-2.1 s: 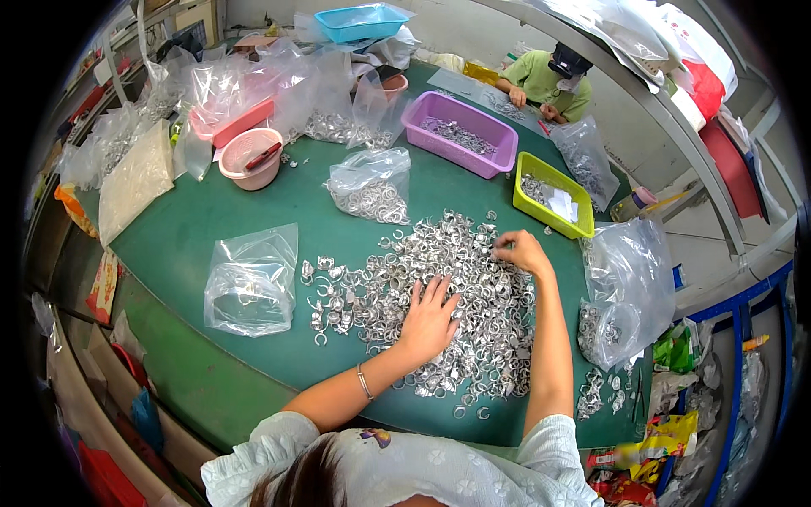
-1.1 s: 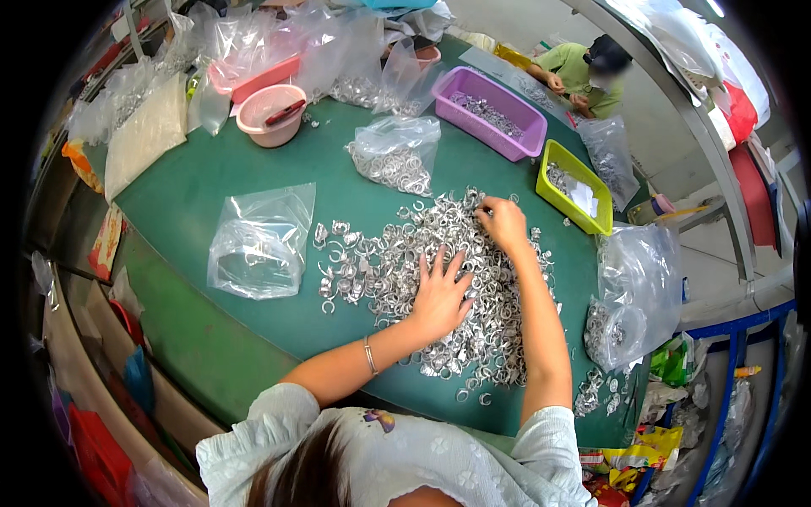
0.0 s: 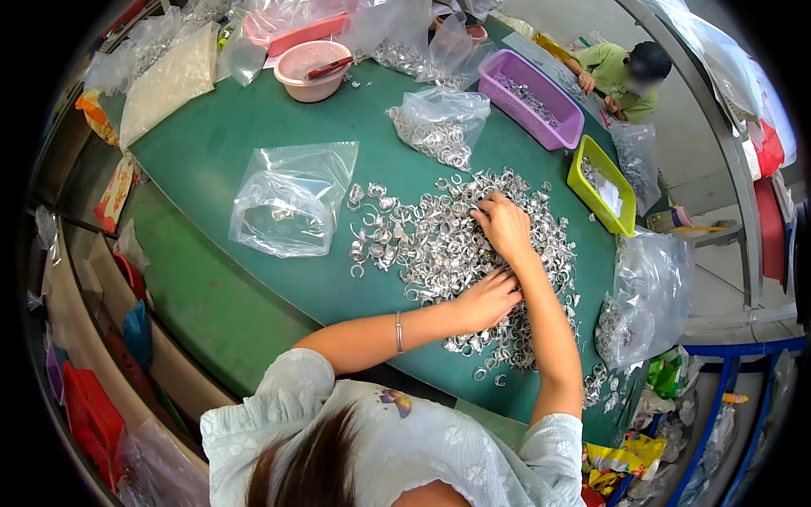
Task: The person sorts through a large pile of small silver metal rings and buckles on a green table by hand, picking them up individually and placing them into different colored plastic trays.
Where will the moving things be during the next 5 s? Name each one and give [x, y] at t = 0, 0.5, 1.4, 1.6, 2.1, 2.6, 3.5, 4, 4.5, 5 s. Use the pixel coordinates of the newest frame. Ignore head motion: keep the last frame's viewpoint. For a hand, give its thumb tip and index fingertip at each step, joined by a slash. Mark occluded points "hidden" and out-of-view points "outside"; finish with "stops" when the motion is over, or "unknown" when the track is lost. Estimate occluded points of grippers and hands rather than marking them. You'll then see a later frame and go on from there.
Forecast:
handful of silver rings: [483, 212] [552, 242] [476, 195] [478, 199] [545, 247] [596, 322] [596, 391] hidden hidden hidden
left hand: [509, 307]/[523, 293] [515, 326]/[530, 313] [511, 325]/[521, 311] [510, 325]/[519, 313] [512, 327]/[515, 319] [508, 322]/[518, 313] [508, 307]/[521, 305] [314, 353]/[318, 350] [256, 387]/[255, 388] [274, 373]/[273, 376]
right hand: [478, 211]/[483, 206] [564, 233]/[557, 221] [476, 196]/[479, 189] [480, 196]/[481, 194] [564, 231]/[555, 222] [618, 315]/[606, 312] [566, 372]/[572, 369] [412, 428]/[406, 433] [389, 415]/[379, 416] [409, 417]/[402, 416]

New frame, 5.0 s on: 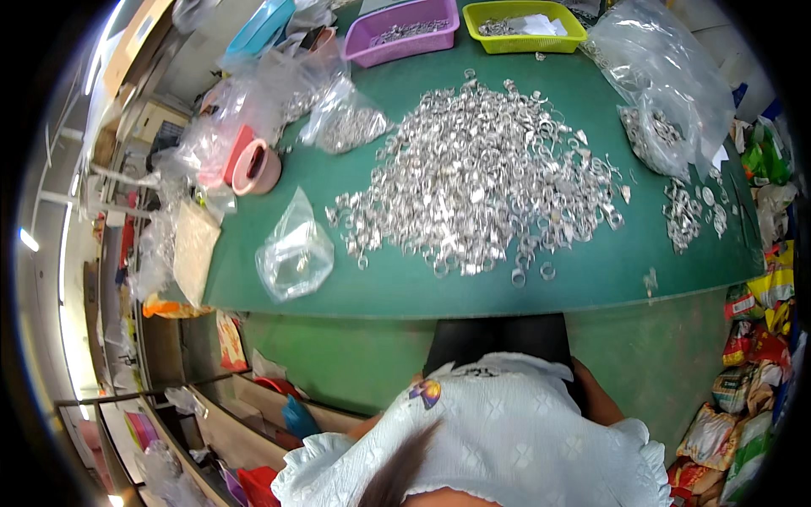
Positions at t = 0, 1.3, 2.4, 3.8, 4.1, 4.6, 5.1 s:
left hand: [410, 382]/[413, 385] [420, 396]/[412, 411] [471, 258]/[474, 226] [423, 226]/[405, 202] [409, 250]/[406, 235] [376, 227]/[372, 219] [406, 261]/[399, 238]
right hand: [560, 358]/[555, 360] [588, 355]/[585, 345] [516, 231]/[515, 209] [510, 190]/[502, 177] [421, 202]/[409, 193] [466, 196]/[459, 187] [465, 210]/[462, 204]

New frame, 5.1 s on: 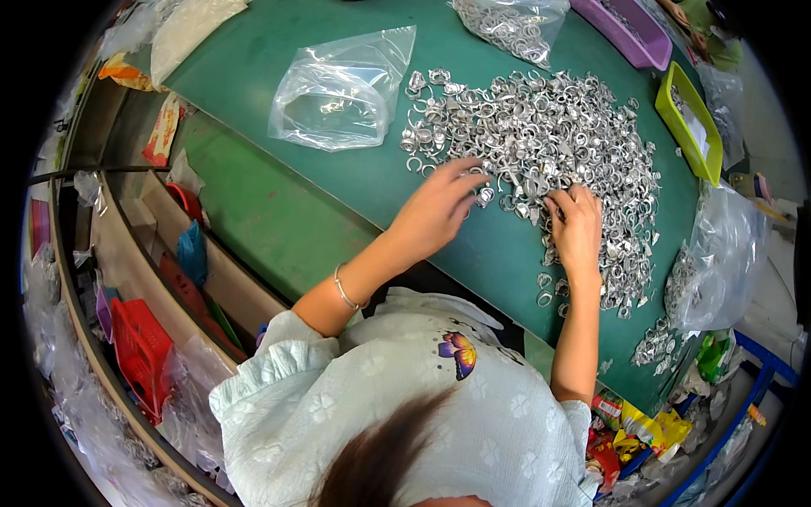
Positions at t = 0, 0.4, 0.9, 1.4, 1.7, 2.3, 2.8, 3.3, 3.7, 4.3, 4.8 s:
small bunch of silver rings: hidden hidden hidden hidden hidden [454, 57] [590, 287] [658, 332] [644, 334] hidden hidden
cluster of silver rings and buckles: hidden hidden hidden hidden hidden hidden hidden hidden hidden [629, 276] [653, 284]
left hand: [469, 200]/[486, 176] [455, 211]/[468, 187] [474, 237]/[500, 214] [452, 213]/[472, 194] [423, 160]/[445, 132] [450, 64]/[459, 55] [586, 286]/[616, 285] [588, 298]/[617, 288] [576, 278]/[600, 273] [569, 264]/[591, 252] [527, 193]/[546, 182]
right hand: [551, 201]/[554, 194] [538, 192]/[544, 188] [566, 196]/[568, 182] [527, 195]/[508, 168] [574, 206]/[561, 185] [576, 239]/[577, 222] [604, 284]/[593, 262] [641, 325]/[657, 322] [630, 325]/[642, 324] [599, 276]/[619, 261] [627, 283]/[639, 280]

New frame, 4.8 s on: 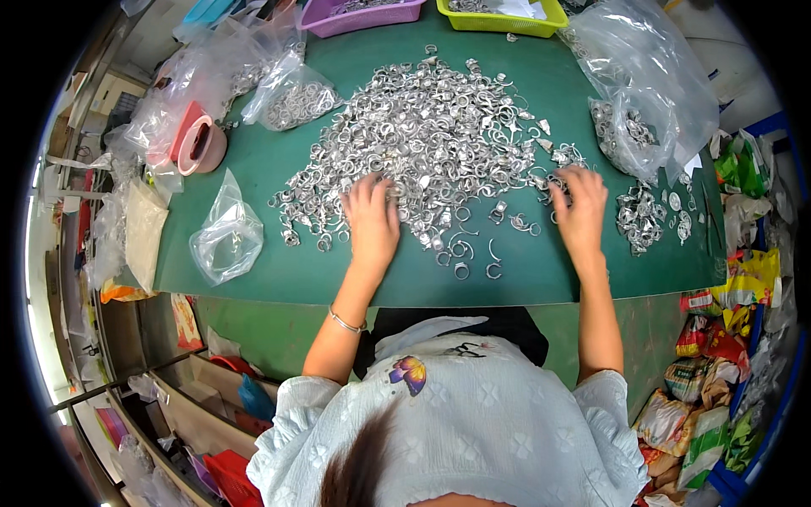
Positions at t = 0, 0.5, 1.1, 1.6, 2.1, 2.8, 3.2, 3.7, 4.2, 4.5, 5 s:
open silver ring: [493, 271] [493, 271] [493, 271] [493, 271] [493, 271] [493, 271] [493, 271] [493, 270] [531, 240] stops
bunch of curved silver strips: [490, 250] [490, 250] [490, 250] [490, 250] [464, 259] stops
left hand: [391, 203]/[393, 184] [419, 234]/[422, 221] [427, 247]/[426, 231] [450, 260]/[454, 242] [449, 265]/[452, 245] [445, 267]/[454, 246] [438, 266]/[443, 244] [431, 268]/[434, 248] [436, 258]/[436, 251] [421, 254]/[434, 248] [428, 262]/[437, 253]
right hand: [549, 190]/[556, 177] [539, 189]/[549, 186] [508, 241]/[513, 238] [491, 239]/[493, 228] [469, 253]/[471, 243] [522, 228]/[528, 221] [480, 242]/[484, 239] [480, 268]/[483, 249] [473, 268]/[472, 251] [473, 266]/[468, 254] [476, 261]/[471, 249]

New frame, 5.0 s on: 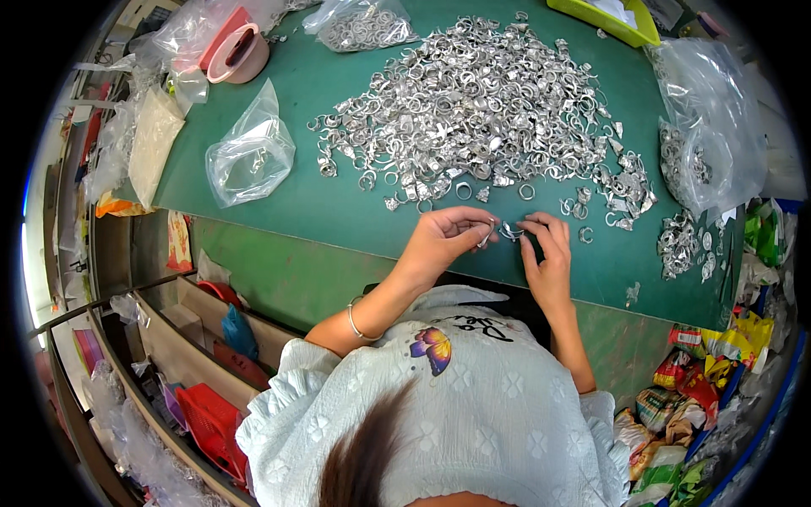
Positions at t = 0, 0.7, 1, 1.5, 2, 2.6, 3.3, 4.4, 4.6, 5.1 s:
left hand: [484, 228]/[494, 221] [467, 228]/[473, 216] [481, 229]/[488, 215] [490, 236]/[500, 223] [500, 241]/[509, 225] [499, 225]/[510, 224] [484, 204]/[499, 200] [493, 222]/[508, 227] [489, 225]/[507, 229] [504, 239]/[508, 238]

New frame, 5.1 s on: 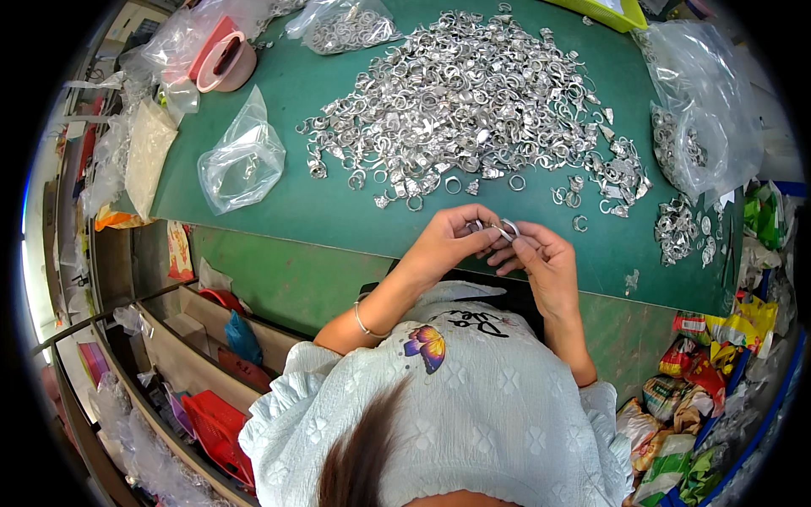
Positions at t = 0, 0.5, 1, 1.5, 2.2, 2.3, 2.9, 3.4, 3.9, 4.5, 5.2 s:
bunch of curved silver strips: [497, 231] [479, 227] [482, 229] [484, 231] [484, 227] [484, 227] [480, 235] [482, 232] [487, 231] [487, 215] [273, 62]
left hand: [495, 232]/[500, 231] [482, 240]/[504, 194] [473, 233]/[507, 193] [474, 228]/[506, 193] [481, 229]/[506, 196] [480, 230]/[505, 197] [478, 219]/[499, 205] [479, 224]/[497, 205] [481, 213]/[502, 209] [486, 200]/[500, 189] [280, 64]/[272, 46]
right hand: [515, 240]/[502, 225] [543, 227]/[528, 216] [542, 226]/[529, 210] [542, 223]/[529, 216] [536, 224]/[526, 215] [535, 225]/[526, 215] [538, 218]/[523, 223] [524, 217]/[508, 218] [497, 228]/[501, 216] [507, 225]/[507, 212] [522, 208]/[517, 203]

